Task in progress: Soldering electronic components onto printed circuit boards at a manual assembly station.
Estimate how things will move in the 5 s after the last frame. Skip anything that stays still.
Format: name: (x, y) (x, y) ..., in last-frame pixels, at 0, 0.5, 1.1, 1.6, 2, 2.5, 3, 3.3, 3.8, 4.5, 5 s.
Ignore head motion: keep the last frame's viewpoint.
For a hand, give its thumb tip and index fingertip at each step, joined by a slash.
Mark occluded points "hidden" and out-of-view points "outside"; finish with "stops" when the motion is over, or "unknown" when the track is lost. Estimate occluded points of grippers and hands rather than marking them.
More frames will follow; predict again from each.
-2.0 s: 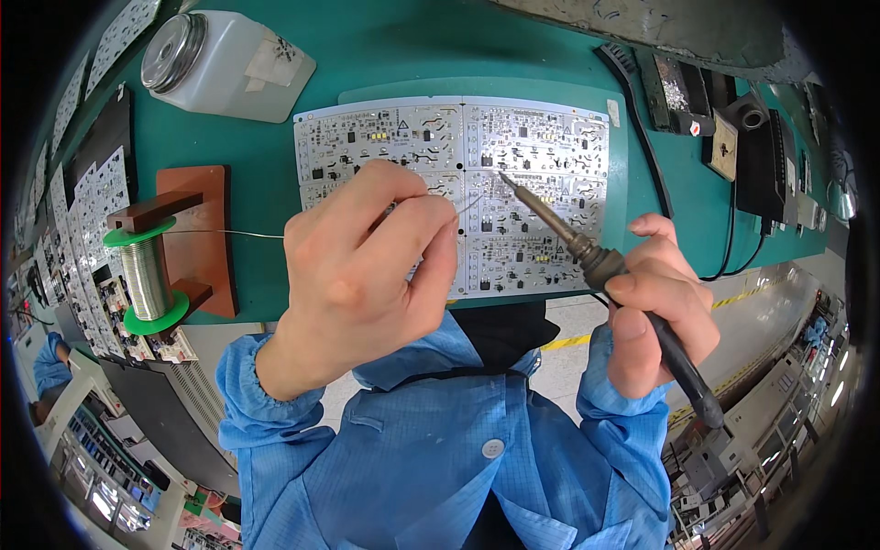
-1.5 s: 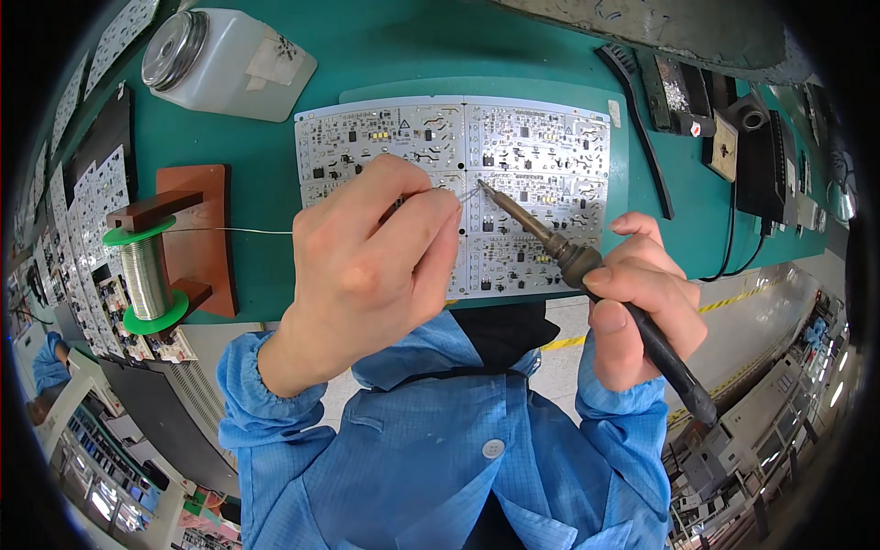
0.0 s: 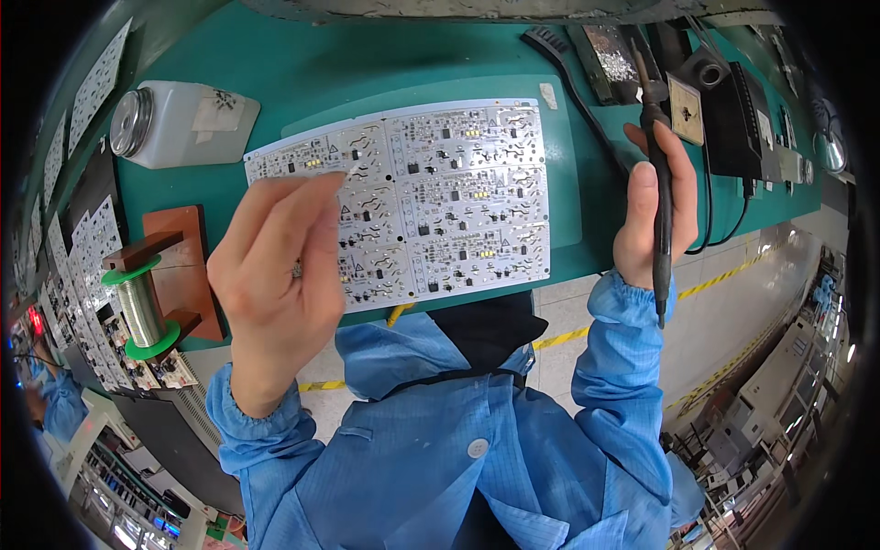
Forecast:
soldering iron: (656, 126) (656, 147) (630, 190) (694, 248) (666, 266) (667, 263) (680, 249) (681, 241) (675, 239) (662, 243) (651, 244)
white circuit board panel: (401, 206) (401, 206) (389, 212) (444, 329) (449, 353) (449, 344) (477, 329) (456, 316) (422, 290) (403, 282) (382, 274)
solder wire: (193, 265) (232, 186) (176, 329) stops
left hand: (325, 208)/(336, 184) (231, 235)/(239, 208) (260, 271)/(211, 250) (251, 351)/(203, 341) (287, 385)/(223, 376) (321, 323)/(241, 285) (353, 314)/(261, 291) (311, 297)/(229, 266) (293, 279)/(225, 240) (284, 279)/(225, 229) (266, 258)/(223, 216)
right hand: (634, 159)/(646, 125) (635, 172)/(652, 137) (544, 230)/(621, 179) (649, 346)/(689, 249) (558, 329)/(608, 290) (601, 326)/(626, 285) (618, 296)/(646, 268) (624, 314)/(646, 259) (602, 303)/(633, 259) (569, 300)/(617, 275) (547, 274)/(612, 297)

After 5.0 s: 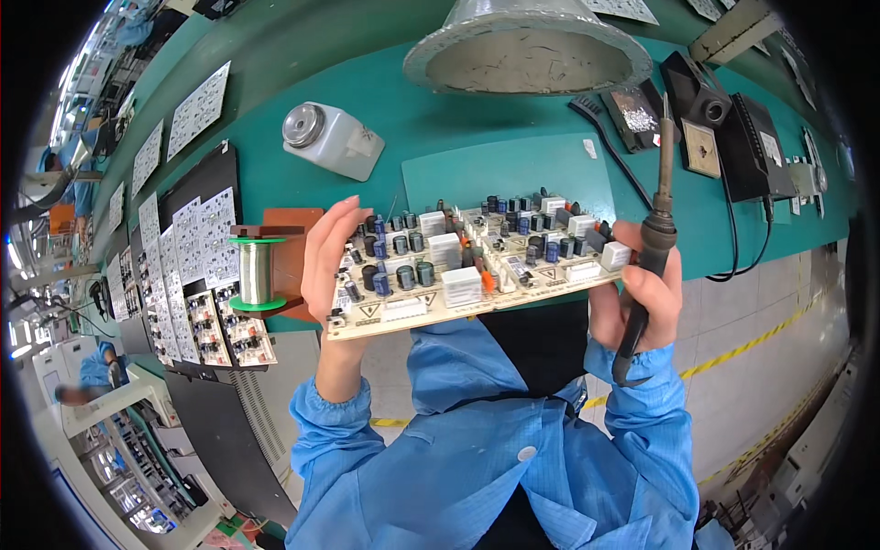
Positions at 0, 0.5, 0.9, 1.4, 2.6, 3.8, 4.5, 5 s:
soldering iron: (657, 236) (667, 250) (678, 248) (675, 232) (575, 137) (579, 144) (559, 189) (571, 192)
white circuit board panel: (474, 264) (483, 264) (496, 268) (523, 231) (502, 237) stops
solder wire: (295, 287) (295, 287) (295, 287) (295, 287) (328, 225) (338, 225) stops
left hand: (384, 250)/(359, 211) (390, 252)/(366, 208) (396, 251)/(367, 210) (456, 231)/(419, 241) (455, 182)/(452, 184) (455, 181)/(455, 186) stops
right hand: (590, 272)/(629, 268) (605, 278)/(631, 282) (632, 290)/(651, 242) (636, 257)/(661, 235) (591, 138)/(573, 128) (603, 155)/(585, 139) (568, 201)/(567, 185) (581, 227)/(579, 188)

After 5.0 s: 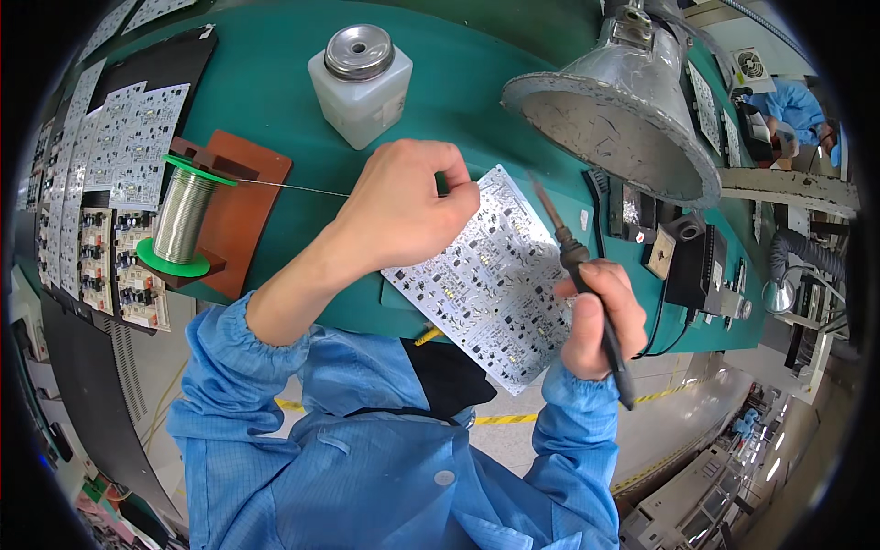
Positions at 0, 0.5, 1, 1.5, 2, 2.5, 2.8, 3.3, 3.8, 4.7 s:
soldering iron: (576, 263) (570, 263) (597, 275) (568, 272) (572, 270) (574, 270) (574, 271) (569, 275) (598, 284) (595, 246)
solder wire: (309, 190) (288, 220) stops
left hand: (464, 191)/(450, 202) (482, 206)/(479, 193) (498, 203)/(501, 191) (498, 203)/(502, 191) (500, 204)/(502, 190) (501, 206)/(505, 192) (499, 206)/(502, 190) (500, 205)/(502, 191) (498, 204)/(500, 187) (500, 207)/(510, 189)
right hand: (574, 298)/(584, 262) (525, 301)/(566, 269) (557, 314)/(591, 284) (564, 301)/(572, 283) (565, 303)/(577, 277) (566, 308)/(573, 282) (569, 307)/(580, 282) (575, 307)/(579, 277) (609, 323)/(609, 286) (609, 279)/(602, 255)

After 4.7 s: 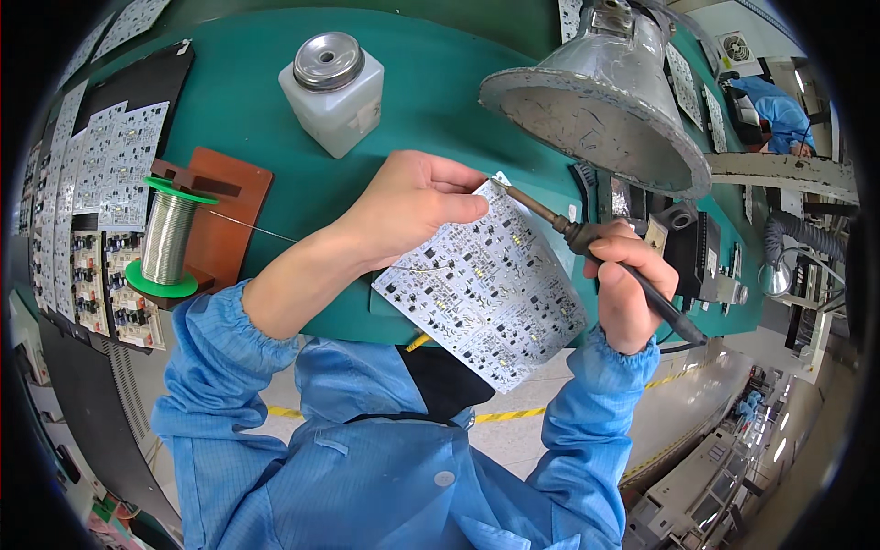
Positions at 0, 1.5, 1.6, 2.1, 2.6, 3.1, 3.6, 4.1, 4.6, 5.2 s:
soldering iron: (584, 242) (690, 381) (697, 404) (687, 391) (683, 350) (679, 326) (618, 308) (613, 349) (590, 334) (584, 332)
white circuit board panel: (481, 282) (597, 352) (598, 345) (592, 343) (589, 319) (588, 339) (508, 297) (523, 312) stops
left hand: (486, 207)/(496, 187) (486, 301)/(531, 263) (491, 287)/(526, 255) (491, 294)/(521, 249) (485, 283)/(521, 247) (477, 338)/(530, 293) (497, 244)/(491, 204) (498, 251)/(496, 207) stops
right hand: (601, 275)/(592, 250) (643, 377)/(682, 392) (653, 397)/(688, 422) (652, 404)/(686, 405) (642, 346)/(680, 365) (628, 330)/(673, 334) (570, 322)/(615, 309) (626, 403)/(637, 354) (601, 380)/(603, 341) (594, 380)/(597, 343)

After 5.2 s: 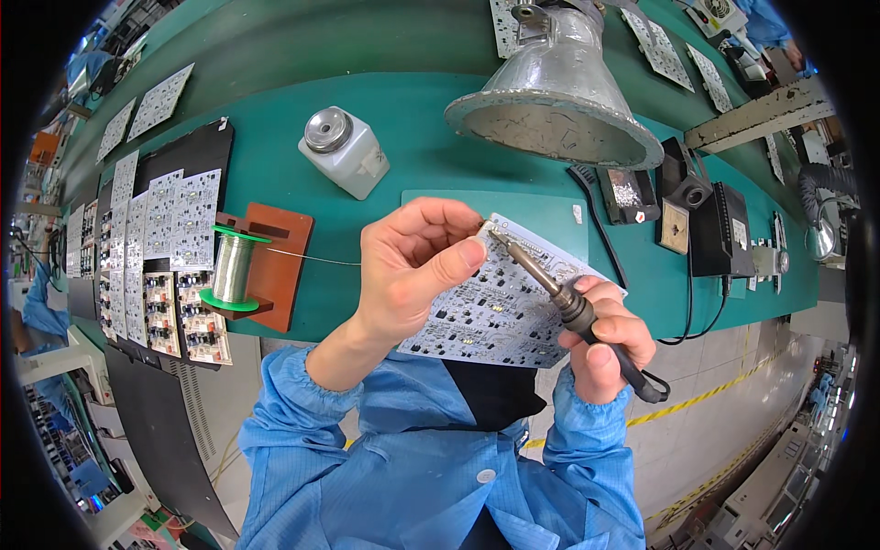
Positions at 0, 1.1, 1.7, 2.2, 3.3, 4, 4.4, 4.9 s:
soldering iron: (577, 313) (732, 351) (738, 414) (727, 349) (604, 247) (577, 233) (577, 233) (578, 219)
white circuit board panel: (502, 296) (597, 337) (599, 340) (578, 319) (512, 288) stops
solder wire: (327, 260) (327, 260) (327, 260) (327, 260) (324, 249) (337, 245) stops
left hand: (473, 249)/(473, 218) (474, 344)/(475, 315) (468, 329)/(477, 330) (463, 307)/(472, 286) (452, 233)/(457, 229) (466, 233)/(463, 235) (473, 227)/(471, 232) (472, 228)/(468, 232)
right hand: (593, 358)/(595, 323) (680, 359)/(729, 364) (703, 427)/(731, 418) (668, 347)/(723, 359) (629, 274)/(612, 241) (600, 244)/(582, 228) (600, 243)/(581, 227) (605, 232)/(575, 216)

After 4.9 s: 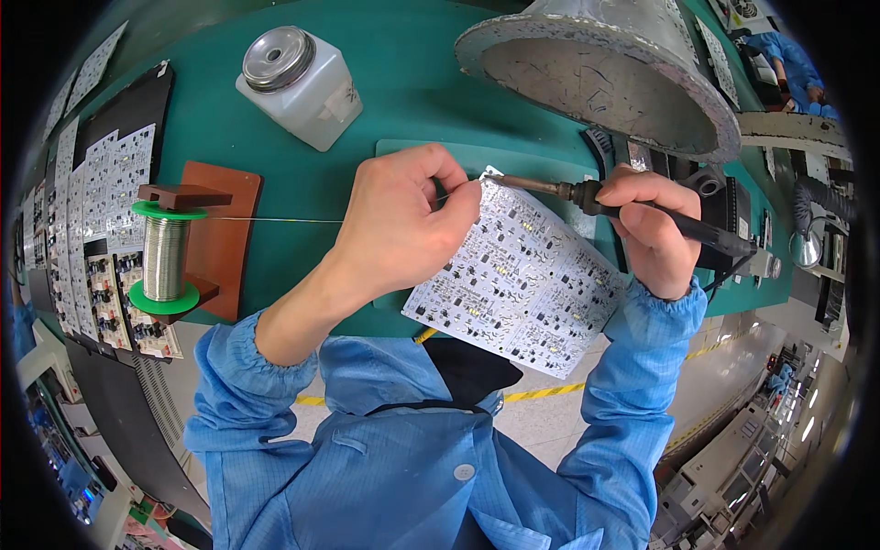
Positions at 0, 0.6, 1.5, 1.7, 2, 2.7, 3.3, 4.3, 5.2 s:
soldering iron: (602, 201) (686, 266) (697, 330) (650, 287) (636, 280) (634, 282) (652, 291) (715, 315) (633, 231)
white circuit board panel: (513, 275) (537, 283) (120, 138) hidden outside (174, 1) stops
white circuit board panel: outside outside outside outside outside hidden hidden (581, 324) (494, 244)
solder wire: (289, 220) (310, 224) stops
left hand: (466, 193)/(460, 198) (447, 229)/(440, 221) unknown
right hand: (633, 223)/(597, 196) (681, 298)/(687, 259) (663, 392)/(698, 334) (623, 326)/(654, 285) (610, 317)/(639, 275) (610, 319)/(636, 280) (625, 330)/(651, 289) (694, 352)/(719, 317) (586, 265)/(625, 234)

